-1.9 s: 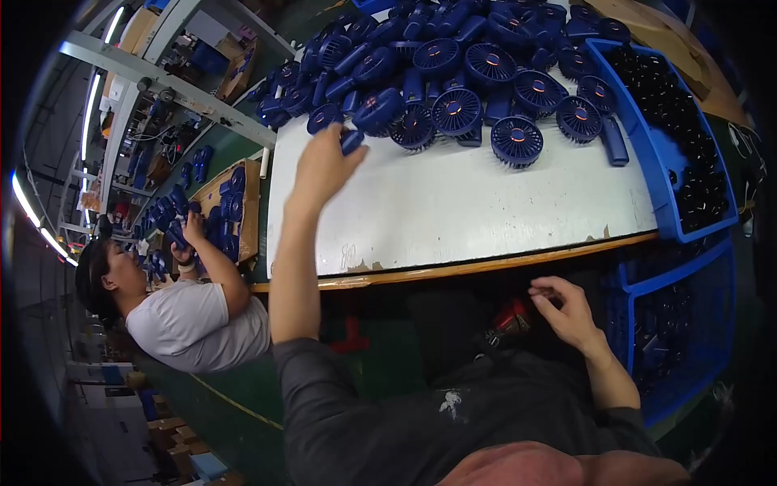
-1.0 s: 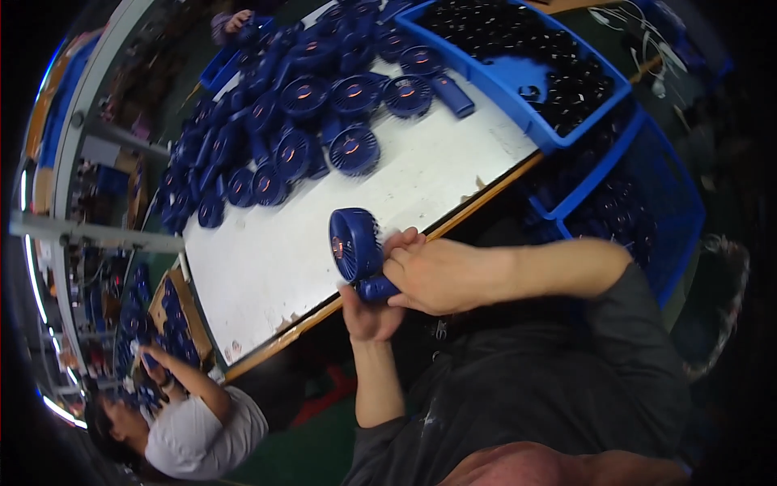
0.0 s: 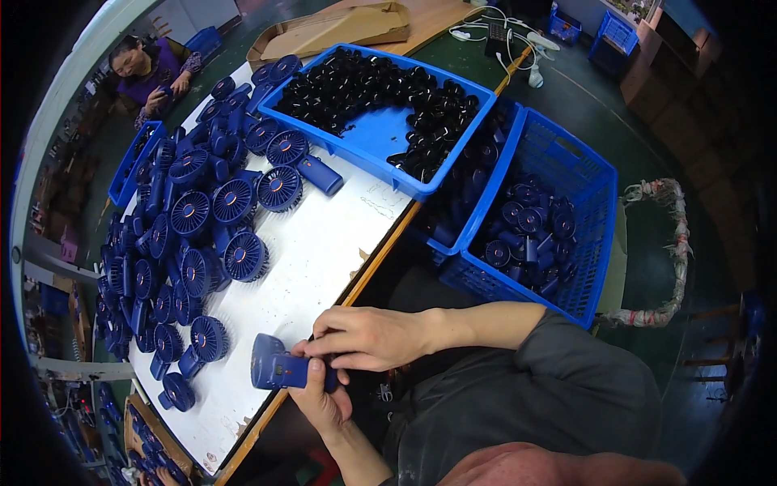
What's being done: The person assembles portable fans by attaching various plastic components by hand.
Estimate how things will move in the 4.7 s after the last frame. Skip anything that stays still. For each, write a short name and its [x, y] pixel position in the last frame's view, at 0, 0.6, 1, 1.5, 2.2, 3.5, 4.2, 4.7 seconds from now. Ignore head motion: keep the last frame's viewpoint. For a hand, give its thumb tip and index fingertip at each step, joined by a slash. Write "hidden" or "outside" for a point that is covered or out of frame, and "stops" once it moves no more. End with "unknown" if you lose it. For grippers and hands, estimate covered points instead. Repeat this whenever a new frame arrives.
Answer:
navy handheld fan: [287, 367] [295, 358] [306, 354] [376, 287] [534, 238] hidden hidden hidden
navy handheld fan: [204, 345] [204, 345] [204, 345] [204, 345] [216, 345] [282, 359] [288, 355] [280, 359]
small black plastic clip: [314, 340] [304, 354] hidden hidden hidden hidden hidden hidden
small black plastic clip: hidden hidden hidden hidden hidden hidden [366, 96] [335, 334]
left hand: [317, 360]/[304, 343] [283, 379]/[325, 331] [352, 363]/[313, 331] [380, 356]/[360, 326] [222, 365]/[204, 357] [346, 372]/[333, 360] [346, 359]/[334, 346] [332, 348]/[314, 332]
right hand: [337, 361]/[310, 349] [330, 376]/[294, 359] [345, 374]/[305, 344] [382, 319]/[344, 310] [537, 242]/[545, 233] [398, 119]/[397, 119] [366, 104]/[363, 91] [335, 347]/[316, 331]

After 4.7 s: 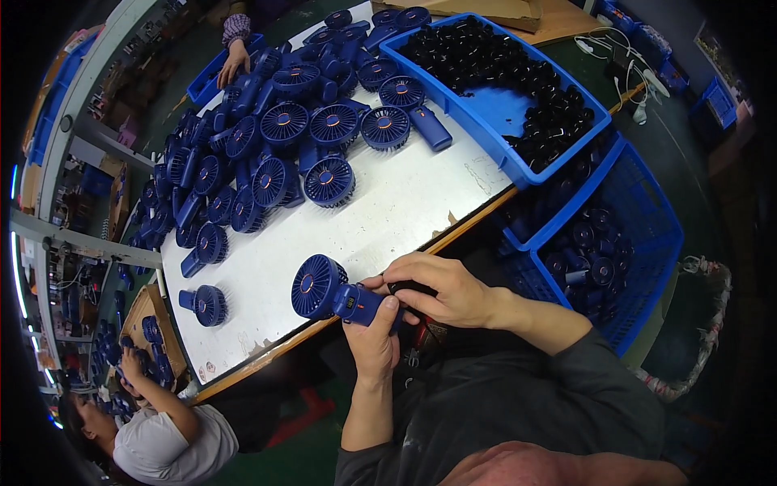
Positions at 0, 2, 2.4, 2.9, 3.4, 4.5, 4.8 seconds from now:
navy handheld fan: [336, 294] [545, 240] [591, 276] [600, 267] hidden hidden hidden
navy handheld fan: [205, 304] [205, 304] [198, 292] [224, 315] [420, 301] [364, 296] [359, 290]
left hand: [393, 299]/[380, 278] [350, 304]/[322, 278] [217, 279]/[188, 283] [198, 338]/[198, 304] [365, 314]/[376, 264] [418, 336]/[409, 315] [418, 326]/[409, 304]
right hand: [400, 300]/[388, 278] [542, 265]/[512, 250] [596, 285]/[603, 280] [597, 274]/[608, 265] [467, 316]/[444, 293] [500, 134]/[493, 130] [502, 117]/[500, 115]

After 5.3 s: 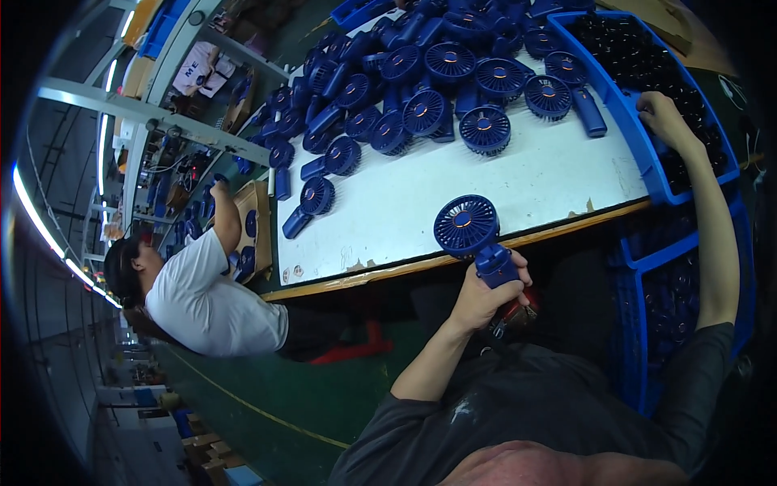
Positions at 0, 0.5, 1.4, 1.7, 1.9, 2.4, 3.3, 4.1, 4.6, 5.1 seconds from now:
navy handheld fan: [477, 241] [470, 239] [471, 238] [457, 224] [449, 222] [500, 237] [484, 241] [686, 279] [683, 309] hidden
navy handheld fan: [311, 203] [311, 203] [311, 203] [311, 203] [311, 203] [311, 203] [311, 203] [311, 203] [315, 213] [487, 265]
small black plastic clip: hidden [644, 112] [624, 117] [555, 193] [517, 234] [498, 242] [512, 259] hidden hidden hidden
left hand: [521, 286]/[521, 262] [519, 285]/[520, 262] [533, 270]/[528, 253] [527, 242]/[519, 228] [508, 238]/[495, 218] [531, 282]/[535, 269] [521, 271]/[521, 233] [324, 217]/[302, 199] [319, 226]/[300, 211] [476, 277]/[468, 237]
right hand: [646, 115]/[641, 109] [650, 123]/[642, 108] [637, 113]/[634, 107] [565, 199]/[561, 188] [523, 244]/[520, 226] [516, 253]/[508, 231] [509, 283]/[512, 231] [687, 267]/[676, 255] [679, 321]/[691, 317] [500, 316]/[506, 280]

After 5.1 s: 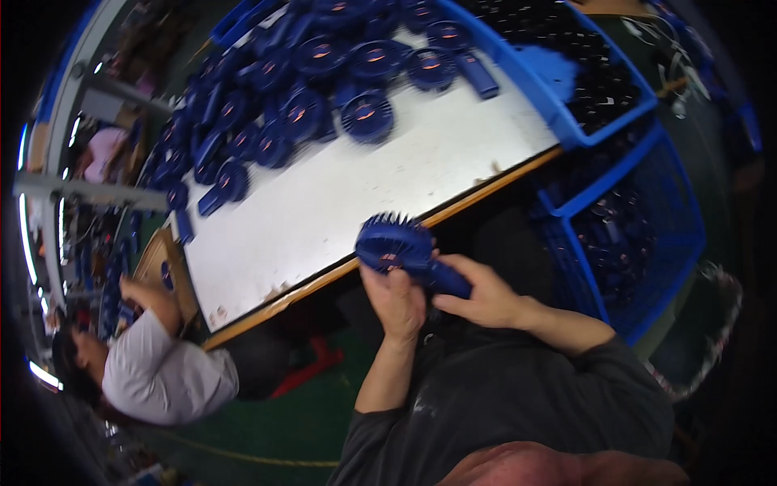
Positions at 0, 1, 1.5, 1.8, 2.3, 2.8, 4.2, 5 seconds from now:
navy handheld fan: [408, 255] [383, 226] [373, 230] [406, 236] [404, 234] [490, 188] [647, 231] hidden
small black plastic clip: hidden hidden [440, 240] [414, 245] hidden hidden hidden hidden
left hand: [397, 273]/[380, 231] [447, 257]/[442, 242] [432, 248]/[422, 232] [449, 270]/[459, 256] [406, 239]/[433, 222] [452, 259]/[448, 224] [482, 270]/[487, 250] [273, 255]/[248, 247]
right hand: [437, 303]/[433, 265] [574, 41]/[572, 32] [449, 249]/[445, 238] [436, 248]/[413, 233] [439, 270]/[406, 229] [473, 221]/[453, 196] [641, 231]/[633, 237] [612, 231]/[612, 224]

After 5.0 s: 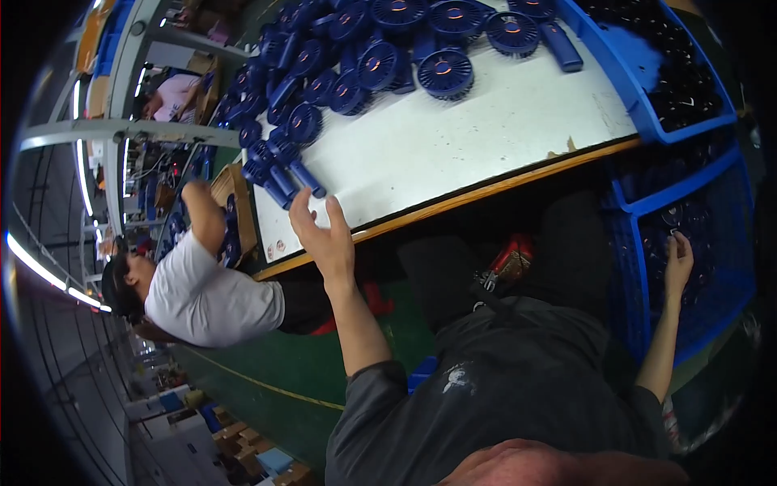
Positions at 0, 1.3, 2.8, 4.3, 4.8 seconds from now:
navy handheld fan: [293, 163] [447, 215] [420, 200] [457, 202] [450, 198]
small black plastic clip: hidden hidden [627, 27] [467, 214] [489, 210]
left hand: [332, 200]/[308, 190] [398, 207]/[422, 182] [482, 243]/[483, 221] [434, 204]/[492, 184] [476, 218]/[492, 183]
right hand: [673, 238]/[674, 231] [477, 260]/[481, 231] [628, 29]/[632, 20] [480, 240]/[460, 196] [489, 243]/[486, 179]

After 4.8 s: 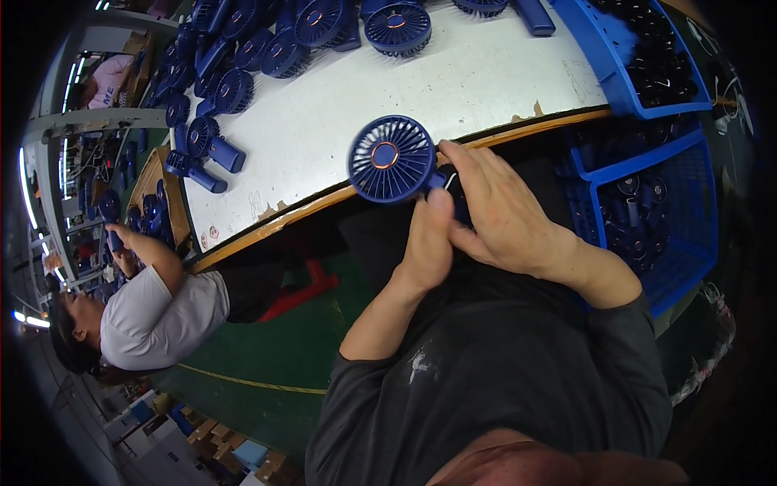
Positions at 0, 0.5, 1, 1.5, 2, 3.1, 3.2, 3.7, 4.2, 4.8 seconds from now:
navy handheld fan: [404, 168] [536, 152] [633, 193] [649, 206] hidden hidden hidden hidden hidden hidden
navy handheld fan: [212, 142] [212, 142] [212, 142] [208, 139] [360, 149] [399, 164] [389, 158] [378, 155] [405, 165] [468, 146]
small black plastic clip: hidden hidden hidden hidden hidden [590, 6] outside [447, 173] [413, 170] hidden
left hand: [437, 190]/[450, 150] [475, 209]/[476, 175] [245, 139]/[211, 136] [231, 145]/[199, 146] [418, 187]/[384, 151] [450, 239]/[449, 216] [447, 222]/[443, 201] [438, 181]/[434, 154] [379, 186]/[449, 158] [499, 220]/[434, 128]
right hand: [449, 217]/[448, 144] [508, 190]/[481, 155] [646, 201]/[642, 193] [643, 227]/[657, 225] [489, 231]/[486, 180] [597, 23]/[590, 5] [607, 13]/outside [469, 193]/[450, 163] [432, 201]/[408, 161] [453, 220]/[444, 182]

